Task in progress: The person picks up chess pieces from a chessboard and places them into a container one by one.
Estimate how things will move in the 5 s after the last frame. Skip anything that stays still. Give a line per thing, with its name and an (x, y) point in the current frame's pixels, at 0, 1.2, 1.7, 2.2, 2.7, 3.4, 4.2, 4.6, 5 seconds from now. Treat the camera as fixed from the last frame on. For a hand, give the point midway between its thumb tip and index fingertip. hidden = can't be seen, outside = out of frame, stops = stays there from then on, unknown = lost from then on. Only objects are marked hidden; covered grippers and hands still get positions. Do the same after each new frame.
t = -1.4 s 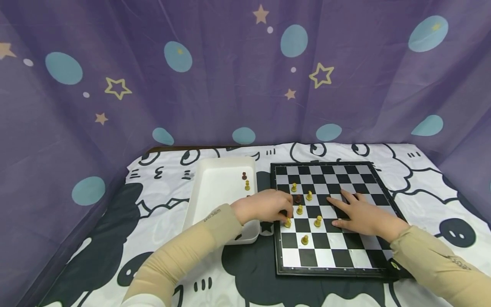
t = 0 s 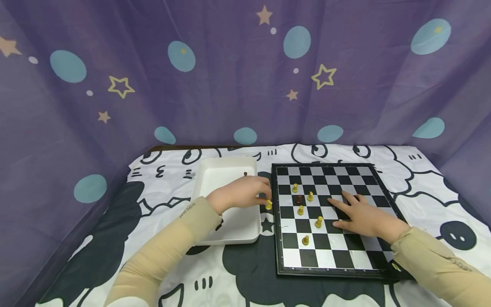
yellow chess pawn: (269, 205) (240, 182) stops
left hand: (263, 204) (234, 181) (233, 179) (232, 178) (232, 178) (233, 175) (244, 177) (250, 180) (259, 181)

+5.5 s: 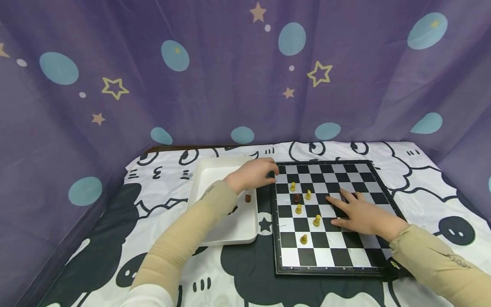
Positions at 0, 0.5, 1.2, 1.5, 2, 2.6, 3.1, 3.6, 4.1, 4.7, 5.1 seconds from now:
yellow chess pawn: (293, 186) (293, 186) (293, 186) (293, 186) (293, 187) (293, 187) (296, 180) (293, 182) (282, 182) (266, 182) (250, 182)
left hand: (271, 179) (284, 181) (288, 186) (288, 187) (288, 188) (288, 187) (292, 181) (288, 183) (277, 182) (260, 182) (243, 181)

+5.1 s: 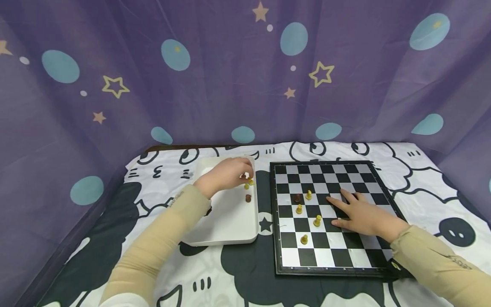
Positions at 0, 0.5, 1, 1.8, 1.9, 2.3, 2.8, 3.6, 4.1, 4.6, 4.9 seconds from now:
yellow chess pawn: (251, 182) (240, 184) stops
left hand: (244, 181) (235, 183) (232, 183) (233, 184) (233, 184) (234, 185) (233, 182) (243, 181) (259, 186) (278, 190) (287, 193)

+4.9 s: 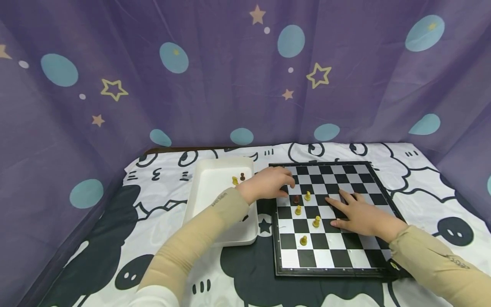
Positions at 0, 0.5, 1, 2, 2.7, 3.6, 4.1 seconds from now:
dark brown chess pawn: (296, 200) (296, 200) (296, 200) (297, 200) (297, 199) (288, 196) (276, 192)
left hand: (285, 194) (291, 197) (293, 199) (293, 200) (293, 199) (284, 197) (274, 191)

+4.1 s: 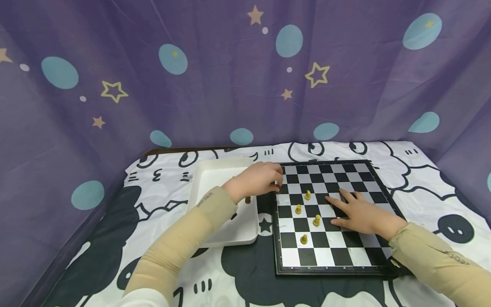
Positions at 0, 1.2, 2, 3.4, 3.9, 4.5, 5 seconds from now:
dark brown chess pawn: (276, 191) (241, 195) (239, 199) stops
left hand: (274, 191) (237, 195) (234, 200) (234, 195) (240, 195) (253, 197) (268, 199)

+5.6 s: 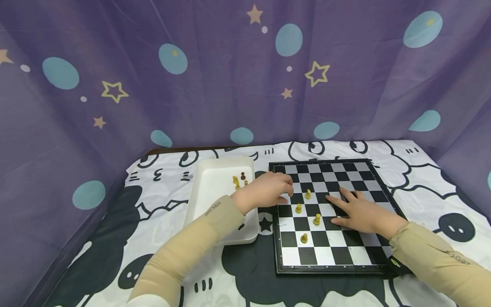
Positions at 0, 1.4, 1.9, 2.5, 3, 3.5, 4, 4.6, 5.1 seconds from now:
yellow chess pawn: (298, 208) (298, 208) (298, 209) (298, 209) (297, 207) (294, 206) (281, 200) (257, 194) (233, 185)
left hand: (283, 201) (295, 210) (295, 210) (295, 211) (293, 208) (289, 207) (276, 201) (252, 195) (230, 187)

